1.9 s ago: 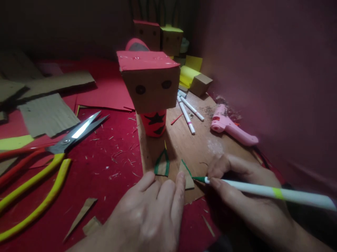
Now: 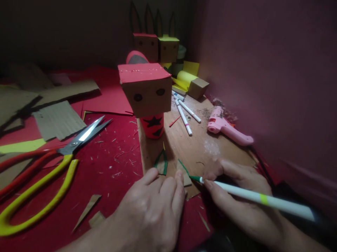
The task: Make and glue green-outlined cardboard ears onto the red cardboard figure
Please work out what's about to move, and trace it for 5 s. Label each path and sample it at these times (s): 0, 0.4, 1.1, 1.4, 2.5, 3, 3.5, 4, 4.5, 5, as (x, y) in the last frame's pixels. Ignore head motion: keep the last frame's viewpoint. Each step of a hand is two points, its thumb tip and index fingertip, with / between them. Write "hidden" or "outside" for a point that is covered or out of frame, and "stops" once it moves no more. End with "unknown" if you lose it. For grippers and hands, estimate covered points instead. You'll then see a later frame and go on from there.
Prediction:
white marker with green tip: (254, 197) (257, 196) (258, 196) (257, 199) (258, 199) (263, 197) (261, 196) (257, 193) (253, 188) (247, 187)
right hand: (207, 177)/(212, 189) (209, 177)/(214, 189) (210, 183)/(219, 196) (210, 182)/(216, 193) (212, 184)/(218, 197) (211, 183)/(219, 196) (211, 179)/(217, 192) (209, 178)/(214, 190) (206, 175)/(211, 185) (204, 173)/(207, 182)

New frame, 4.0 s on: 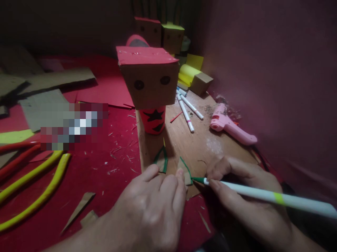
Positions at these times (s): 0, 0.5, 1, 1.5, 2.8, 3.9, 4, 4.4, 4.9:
white marker with green tip: (265, 195) (261, 191) (254, 189) (251, 187) (254, 184) (252, 188) (254, 189) (247, 184) (243, 181)
right hand: (212, 178)/(217, 191) (209, 174)/(214, 185) (207, 172)/(210, 182) (206, 171)/(209, 182) (206, 168)/(210, 177) (204, 169)/(207, 179) (205, 170)/(210, 181) (200, 167)/(202, 174) (196, 168)/(197, 172)

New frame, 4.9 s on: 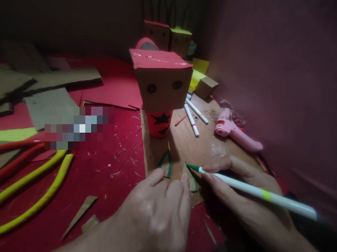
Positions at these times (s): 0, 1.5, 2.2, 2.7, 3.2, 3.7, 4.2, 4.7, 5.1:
white marker with green tip: (253, 190) (262, 198) (263, 199) (266, 202) (259, 196) (266, 198) (270, 203) (264, 203) (269, 207)
right hand: (203, 174)/(203, 179) (211, 176)/(213, 187) (210, 176)/(212, 188) (211, 178)/(214, 189) (208, 175)/(208, 181) (214, 175)/(215, 184) (214, 180)/(215, 190) (211, 180)/(214, 191) (214, 181)/(217, 192)

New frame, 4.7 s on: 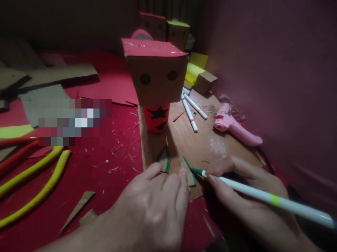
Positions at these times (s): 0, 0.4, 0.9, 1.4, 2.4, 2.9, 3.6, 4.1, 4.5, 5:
white marker with green tip: (262, 195) (267, 199) (268, 201) (269, 204) (272, 203) (274, 201) (272, 190) (244, 177) stops
left hand: (183, 196)/(190, 175) (183, 194)/(190, 174) (183, 195)/(190, 175) (183, 196)/(190, 176) (182, 197)/(190, 177) (182, 197)/(190, 178) (179, 209)/(193, 180) (177, 207)/(191, 181) (174, 200)/(191, 178) (174, 202)/(191, 179)
right hand: (209, 175)/(211, 185) (212, 175)/(215, 186) (215, 178)/(219, 190) (217, 183)/(220, 195) (217, 179)/(223, 195) (219, 184)/(229, 198) (218, 171)/(222, 183) (201, 163)/(203, 171) (197, 162)/(200, 168) (199, 163)/(201, 170)

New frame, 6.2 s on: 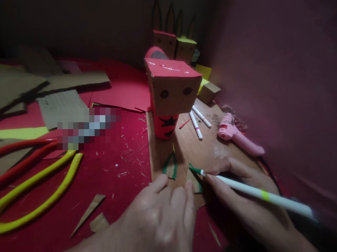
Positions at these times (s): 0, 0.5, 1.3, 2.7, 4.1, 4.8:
white marker with green tip: (252, 191) (252, 191) (253, 193) (253, 191) (255, 196) (256, 197)
left hand: (184, 207)/(194, 191) (184, 207)/(195, 189) (185, 210)/(196, 189) (186, 212)/(194, 193) (190, 211)/(195, 190) (195, 214)/(195, 186)

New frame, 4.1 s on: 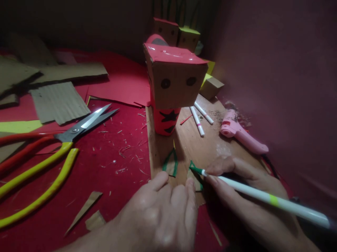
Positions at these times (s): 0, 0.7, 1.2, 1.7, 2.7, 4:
white marker with green tip: (260, 195) (262, 197) (262, 195) (262, 193) (262, 193) (279, 204)
left hand: (191, 210)/(195, 188) (196, 213)/(196, 184) (194, 213)/(196, 186) (186, 205)/(192, 191) (187, 204)/(194, 189) (188, 211)/(197, 192)
right hand: (208, 176)/(208, 181) (209, 177)/(208, 184) (210, 177)/(209, 181) (209, 175)/(209, 181) (209, 175)/(209, 177) (216, 177)/(217, 181)

